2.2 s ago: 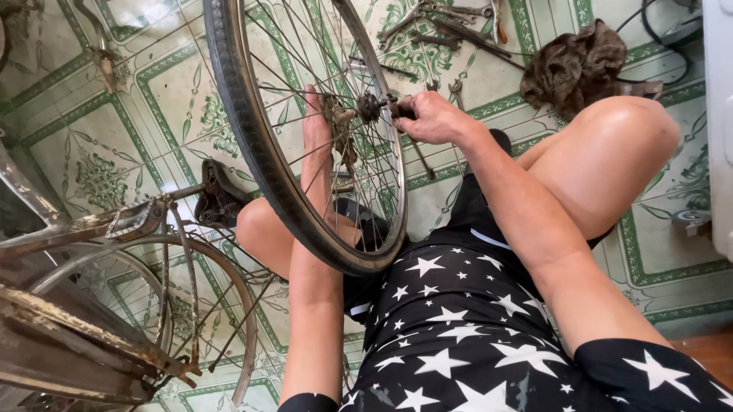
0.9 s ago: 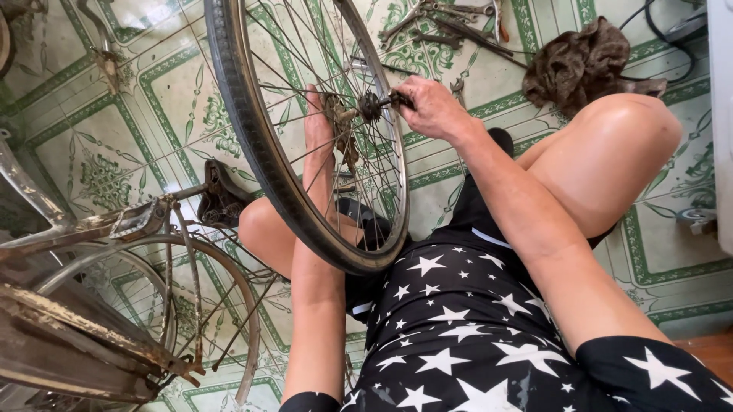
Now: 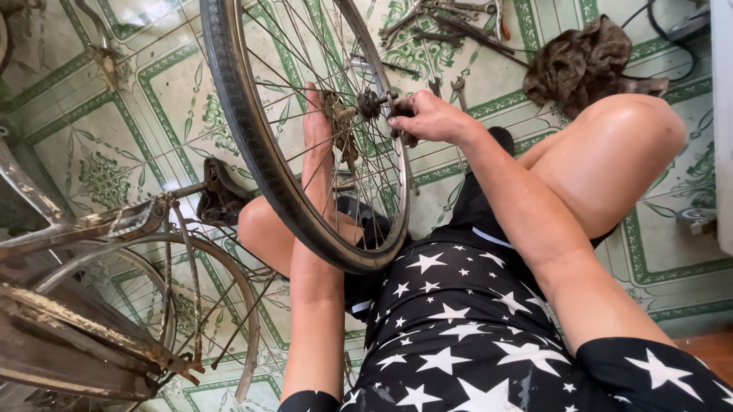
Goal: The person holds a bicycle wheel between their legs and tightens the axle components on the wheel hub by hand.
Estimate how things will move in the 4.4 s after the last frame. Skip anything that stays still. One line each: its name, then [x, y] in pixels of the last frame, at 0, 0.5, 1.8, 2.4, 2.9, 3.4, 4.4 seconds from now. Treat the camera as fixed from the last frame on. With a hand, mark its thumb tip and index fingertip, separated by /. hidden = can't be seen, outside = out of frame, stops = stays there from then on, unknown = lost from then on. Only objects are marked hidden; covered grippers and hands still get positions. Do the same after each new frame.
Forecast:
metal wrench: [403, 121] [408, 104] [412, 136] [406, 101] [404, 102] [403, 100] [412, 97]
left hand: [306, 88]/[336, 103] [307, 86]/[318, 81] [314, 90]/[318, 79] [310, 91]/[325, 85] [312, 89]/[321, 85] [313, 94]/[319, 87] [307, 87]/[315, 76]
right hand: [394, 123]/[391, 123] [403, 112]/[399, 98] [403, 128]/[401, 123] [403, 106]/[395, 94] [396, 108]/[390, 97] [395, 109]/[393, 100] [406, 104]/[404, 96]

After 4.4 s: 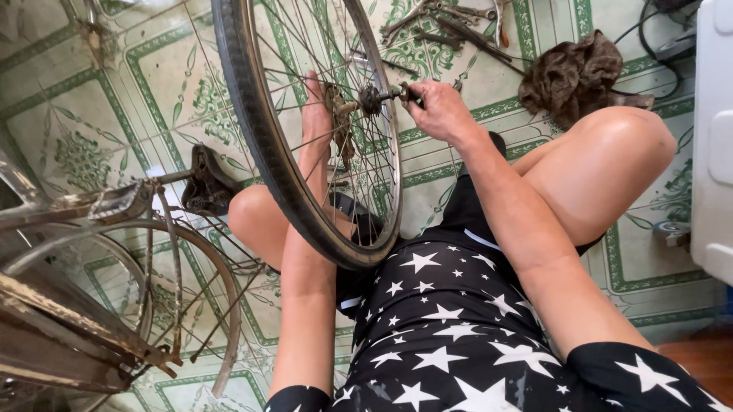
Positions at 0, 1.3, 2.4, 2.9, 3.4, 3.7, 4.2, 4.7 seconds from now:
metal wrench: [412, 96] [408, 116] [413, 104] [405, 98] [402, 99] [402, 98] [412, 130] [405, 146]
left hand: [307, 79]/[315, 69] [317, 79]/[318, 69] [310, 76]/[335, 100] [303, 77]/[341, 99] [305, 74]/[338, 102] [304, 75]/[337, 102] [312, 79]/[338, 96] [317, 87]/[332, 83]
right hand: [406, 103]/[404, 95] [403, 111]/[401, 104] [410, 111]/[403, 98] [403, 101]/[397, 85] [400, 104]/[392, 88] [401, 102]/[391, 85] [405, 119]/[401, 112] [395, 127]/[400, 127]

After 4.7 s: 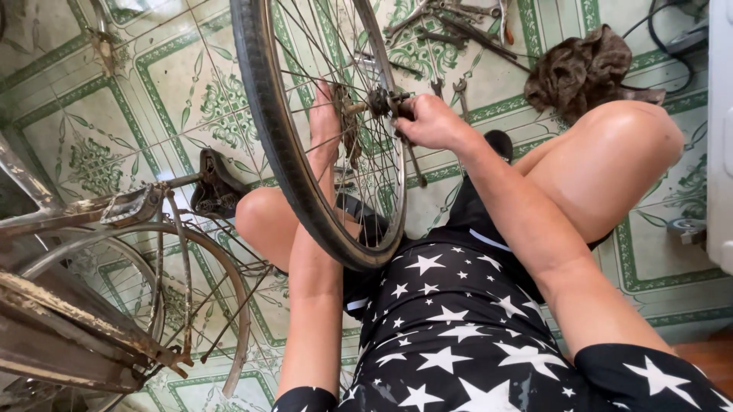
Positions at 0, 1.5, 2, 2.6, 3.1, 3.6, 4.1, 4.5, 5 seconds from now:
metal wrench: [408, 143] [407, 125] [417, 131] [409, 94] [409, 97] [410, 101] [413, 147] [411, 139] [410, 102]
left hand: [318, 86]/[334, 80] [308, 77]/[335, 96] [309, 78]/[336, 92] [310, 79]/[340, 87] [313, 85]/[327, 88] [318, 80]/[323, 82] [316, 83]/[324, 72] [313, 87]/[334, 87] [306, 84]/[337, 96]
right hand: [397, 124]/[402, 124] [395, 114]/[393, 109] [404, 117]/[403, 108] [407, 99]/[399, 83] [406, 100]/[397, 84] [404, 110]/[401, 102] [400, 117]/[401, 121] [400, 123]/[400, 112] [406, 108]/[402, 97]

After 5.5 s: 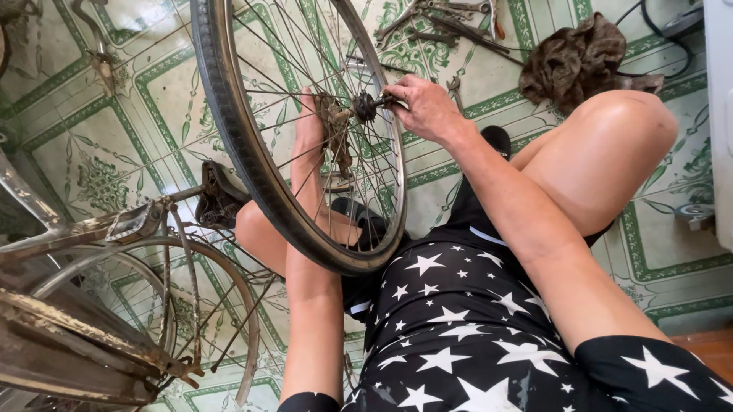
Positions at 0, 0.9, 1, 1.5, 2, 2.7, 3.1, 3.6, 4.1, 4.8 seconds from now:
bicycle wheel: [320, 110] [323, 111] [323, 111] [322, 110] [323, 111] [328, 118] [334, 143] [341, 113] [345, 111] [332, 113]
metal wrench: [395, 101] [404, 141] [403, 140] [416, 151] [402, 103] [400, 108] [398, 161] [398, 147] [422, 145] [415, 102]
left hand: [303, 89]/[331, 102] [303, 92]/[332, 100] [303, 89]/[333, 102] [302, 90]/[332, 97] [305, 86]/[334, 104] [310, 94]/[340, 108] [311, 116]/[319, 124] [312, 88]/[329, 89] [325, 91]/[347, 99] [314, 88]/[339, 99]
right hand: [388, 106]/[384, 91] [392, 124]/[391, 117] [391, 123]/[390, 114] [403, 129]/[402, 130] [395, 114]/[393, 102] [395, 116]/[388, 104] [389, 144]/[387, 140] [382, 114]/[384, 117] [407, 120]/[409, 120] [409, 112]/[407, 104]

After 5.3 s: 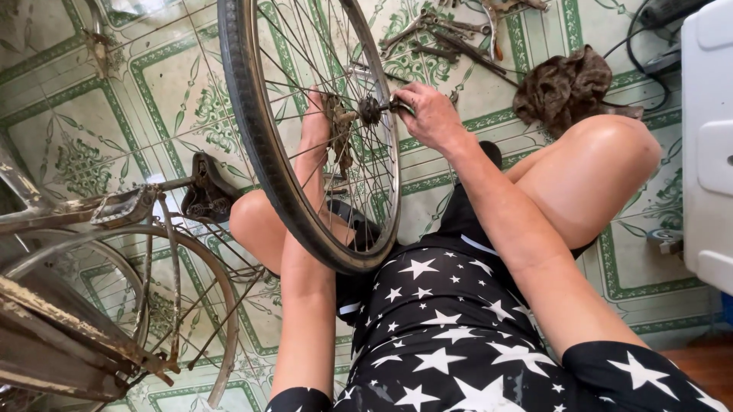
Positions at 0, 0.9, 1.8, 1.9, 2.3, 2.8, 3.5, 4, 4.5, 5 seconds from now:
metal wrench: [402, 105] [401, 107] [406, 166] [412, 159] [411, 126] [403, 102] [403, 105] [403, 131] [404, 152] [398, 157]
right hand: [397, 110]/[393, 94] [397, 115]/[400, 110] [390, 135]/[393, 139] [396, 133]/[398, 133] [401, 117]/[399, 108] [400, 106]/[392, 90] [396, 108]/[391, 97] [394, 120]/[389, 109] [393, 125]/[395, 127] [390, 131]/[391, 132]

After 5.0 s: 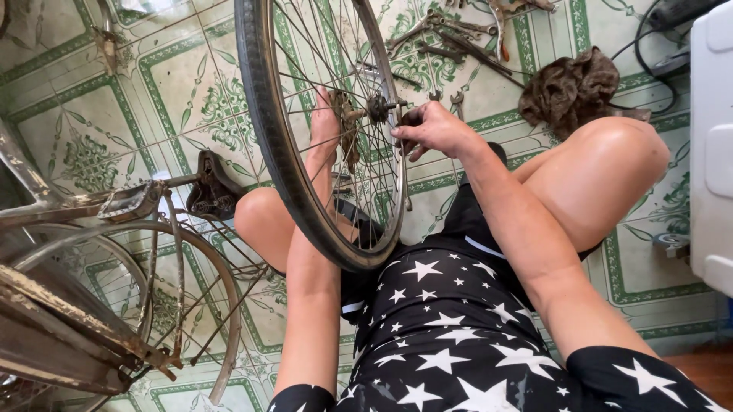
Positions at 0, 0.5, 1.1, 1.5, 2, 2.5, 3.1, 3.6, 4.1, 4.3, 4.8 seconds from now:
metal wrench: [403, 158] [413, 111] [405, 106] [407, 88] [406, 110] [413, 129] [407, 150] [400, 159] [407, 160] [403, 160] [419, 136]
left hand: [320, 89]/[341, 103] [315, 85]/[340, 102] [313, 90]/[341, 103] [315, 90]/[342, 107] [316, 90]/[343, 100] [315, 90]/[341, 105] [317, 91]/[333, 96] [319, 91]/[327, 86] [318, 91]/[338, 94] [315, 90]/[332, 89] [314, 86]/[338, 102]
right hand: [395, 132]/[396, 133] [405, 118]/[404, 106] [402, 113]/[397, 98] [402, 108]/[395, 91] [403, 114]/[399, 99] [404, 124]/[397, 117] [396, 128]/[394, 121] [393, 128]/[395, 133] [395, 130]/[397, 136] [393, 131]/[395, 136] [408, 125]/[406, 113]

